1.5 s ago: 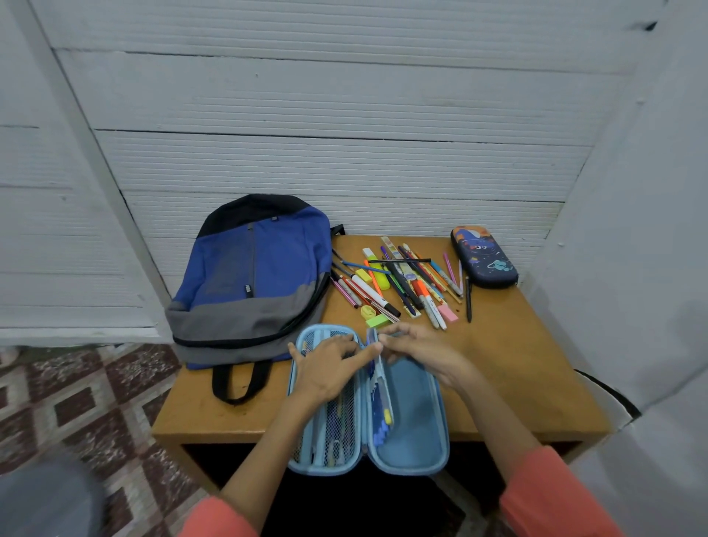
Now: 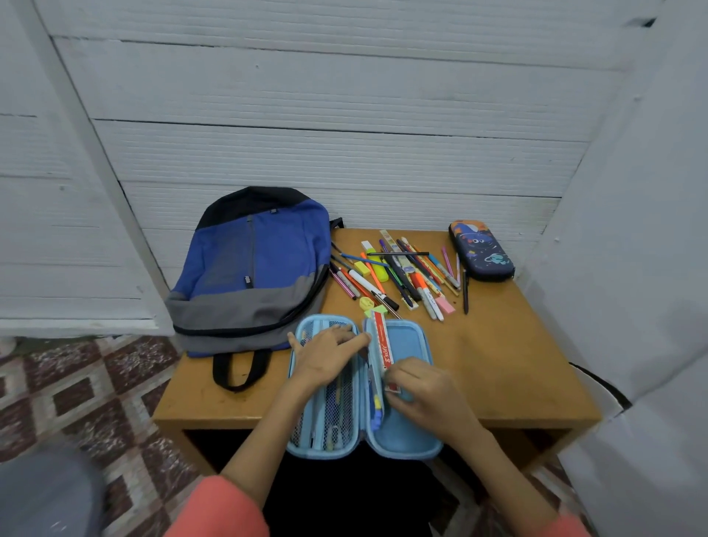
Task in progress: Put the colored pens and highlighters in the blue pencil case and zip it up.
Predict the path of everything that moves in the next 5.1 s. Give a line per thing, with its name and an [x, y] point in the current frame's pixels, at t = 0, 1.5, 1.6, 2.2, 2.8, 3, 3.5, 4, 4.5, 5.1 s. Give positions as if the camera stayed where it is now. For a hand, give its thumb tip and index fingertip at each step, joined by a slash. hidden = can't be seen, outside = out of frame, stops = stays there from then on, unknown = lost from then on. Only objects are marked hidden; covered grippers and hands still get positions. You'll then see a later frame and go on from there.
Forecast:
red and white ruler: [385, 352] [386, 385] stops
pink striped pen: [342, 285] [342, 285] [342, 285] [338, 286] [384, 320] [379, 378] [383, 402] [381, 407] stops
right hand: [389, 389]/[389, 386] [390, 304]/[383, 306] [381, 299]/[376, 302] [346, 295]/[352, 289] [383, 335]/[387, 327] [380, 391]/[381, 364] [384, 408]/[376, 362] [404, 319]/[403, 317] [403, 293]/[409, 294] [388, 303]/[390, 305]

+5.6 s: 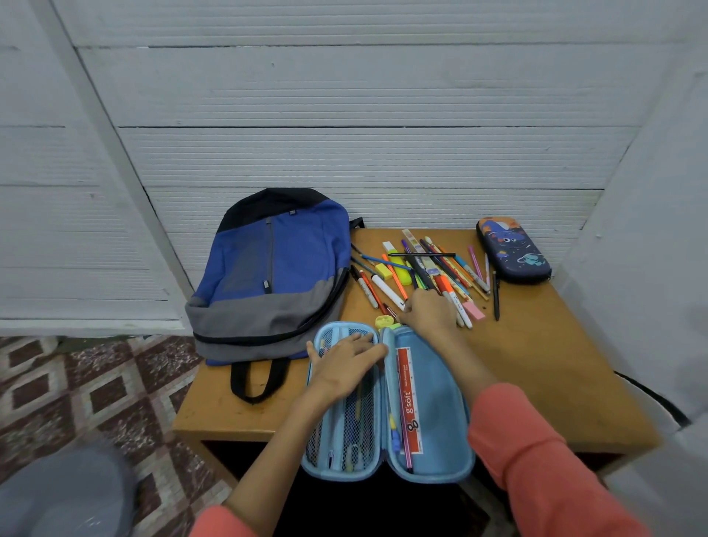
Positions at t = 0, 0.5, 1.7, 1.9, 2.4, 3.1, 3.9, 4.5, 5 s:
dark maroon striped pen: [394, 311] [405, 284] [408, 415] stops
orange pen: [396, 277] [396, 277] [396, 277] [396, 277] [400, 282] [415, 402] [418, 417] [414, 413] [414, 413]
right hand: [398, 315]/[410, 315] [405, 271]/[407, 275] [422, 311]/[416, 314] [413, 299]/[402, 295] [407, 299]/[410, 286] [416, 432]/[407, 385] [405, 374]/[408, 367] [468, 300]/[464, 298] [492, 275]/[486, 274]

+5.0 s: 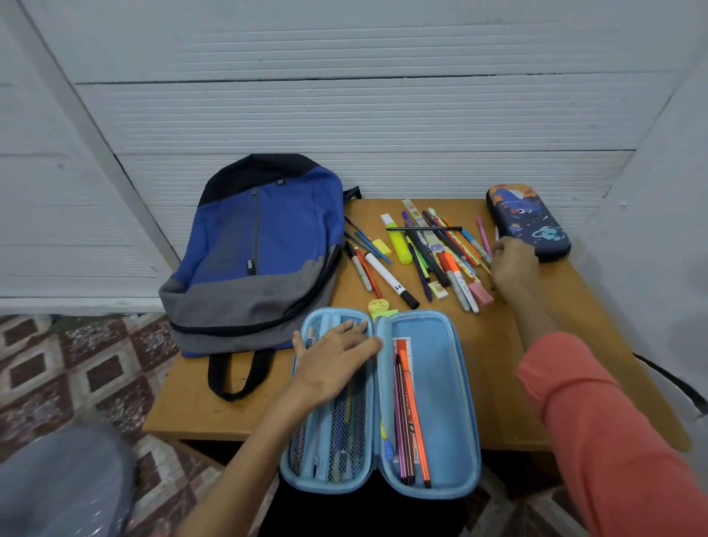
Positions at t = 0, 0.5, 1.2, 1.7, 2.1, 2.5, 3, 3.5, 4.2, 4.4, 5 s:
magenta striped pen: [486, 238] [487, 227] [423, 410] [415, 413] stops
black striped pen: [424, 228] [424, 228] [424, 228] [424, 228] [424, 228] [424, 228] [424, 228] [424, 228] [436, 233] [432, 233] [472, 202]
right hand: [503, 252]/[497, 250] [492, 240]/[499, 248] [425, 429]/[423, 396] [402, 445]/[408, 393] [427, 368]/[432, 363] [494, 285]/[488, 283] [458, 255]/[464, 256] [471, 264]/[485, 263] [481, 248]/[487, 245] [472, 240]/[465, 230] [497, 177]/[504, 175]

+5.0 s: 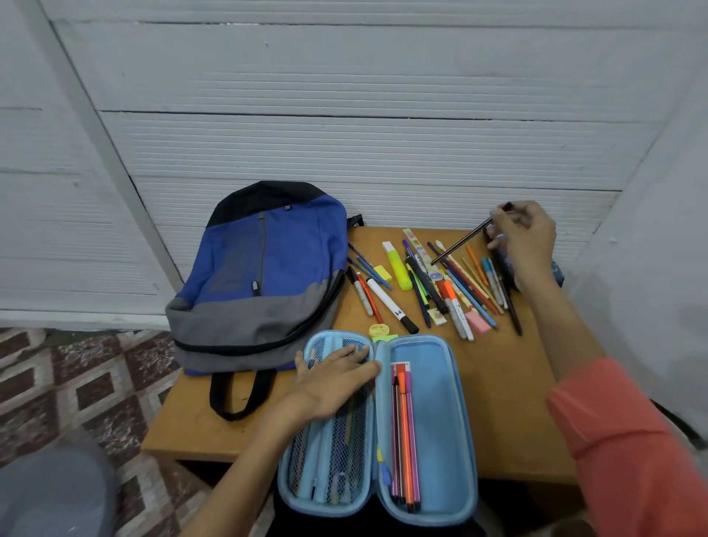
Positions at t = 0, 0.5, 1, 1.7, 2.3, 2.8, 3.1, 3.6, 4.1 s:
black striped pen: [470, 235] [428, 415] [420, 435] stops
bunch of green pens: [420, 288] [420, 288] [420, 288] [420, 288] [416, 275] [420, 335] [430, 423] [424, 436] [431, 453]
right hand: [494, 212]/[500, 211] [413, 365]/[415, 350] [432, 303]/[423, 304] [431, 288]/[432, 285] [422, 291]/[429, 288] [422, 359]/[429, 353] [429, 441]/[427, 400] [420, 439]/[421, 404] [423, 456]/[421, 396]

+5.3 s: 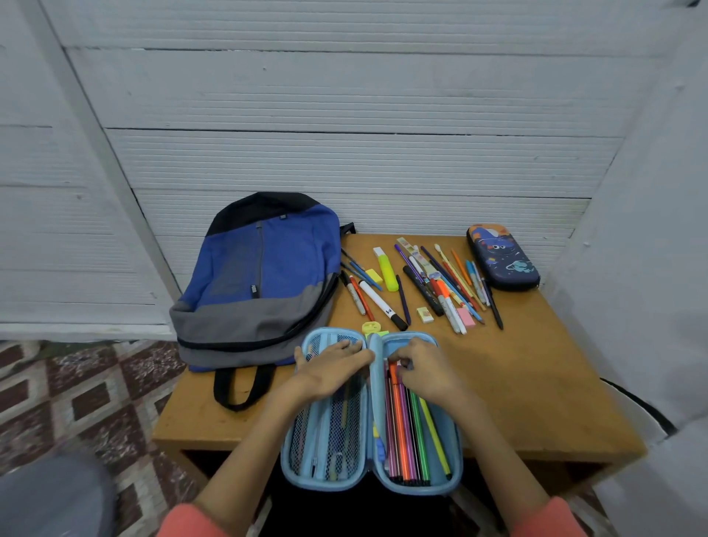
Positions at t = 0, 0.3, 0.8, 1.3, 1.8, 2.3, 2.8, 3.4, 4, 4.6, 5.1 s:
purple pen: [408, 264] [408, 264] [408, 264] [408, 264] [411, 267] [414, 269] [427, 412] [430, 422] [430, 423] [416, 423] [413, 422]
right hand: [400, 364]/[386, 353] [405, 378]/[397, 364] [424, 410]/[396, 374] [431, 281]/[423, 278] [424, 284]/[429, 277] [414, 294]/[426, 306] [430, 445]/[425, 414] [434, 415]/[426, 408] [430, 417]/[425, 408] [415, 415]/[421, 401] [418, 396]/[415, 390]

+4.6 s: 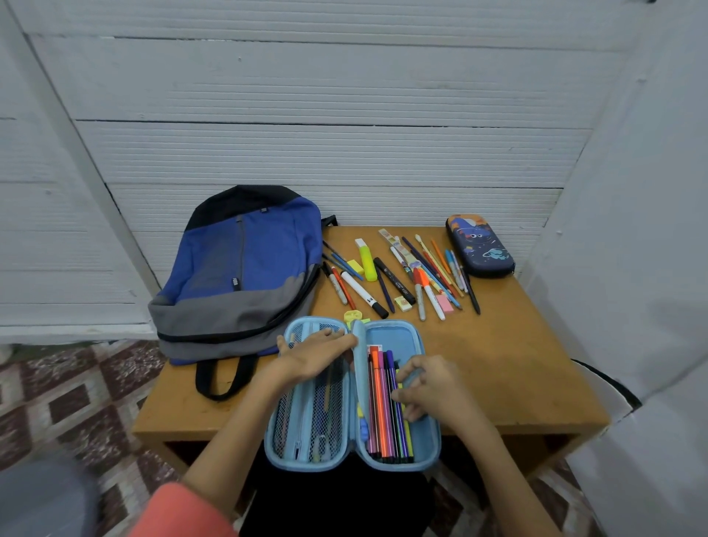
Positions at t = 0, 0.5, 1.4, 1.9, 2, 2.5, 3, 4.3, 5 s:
yellow highlighter: [367, 262] [367, 262] [366, 262] [375, 269] [378, 266] [407, 351] [409, 401] [418, 415] [418, 415]
left hand: [359, 335]/[350, 330] [359, 334]/[353, 335] [357, 337]/[353, 349] [354, 337]/[350, 343] [355, 336]/[351, 336] [355, 335]/[346, 328] [355, 335]/[346, 331] [357, 333]/[353, 352] [358, 333]/[357, 354]
right hand: [394, 397]/[400, 383] [397, 379]/[394, 373] [369, 274]/[373, 281] [373, 271]/[383, 268] [376, 274]/[388, 262] [404, 369]/[412, 358] [392, 411]/[407, 389] [382, 365]/[383, 342] [366, 305]/[363, 302]

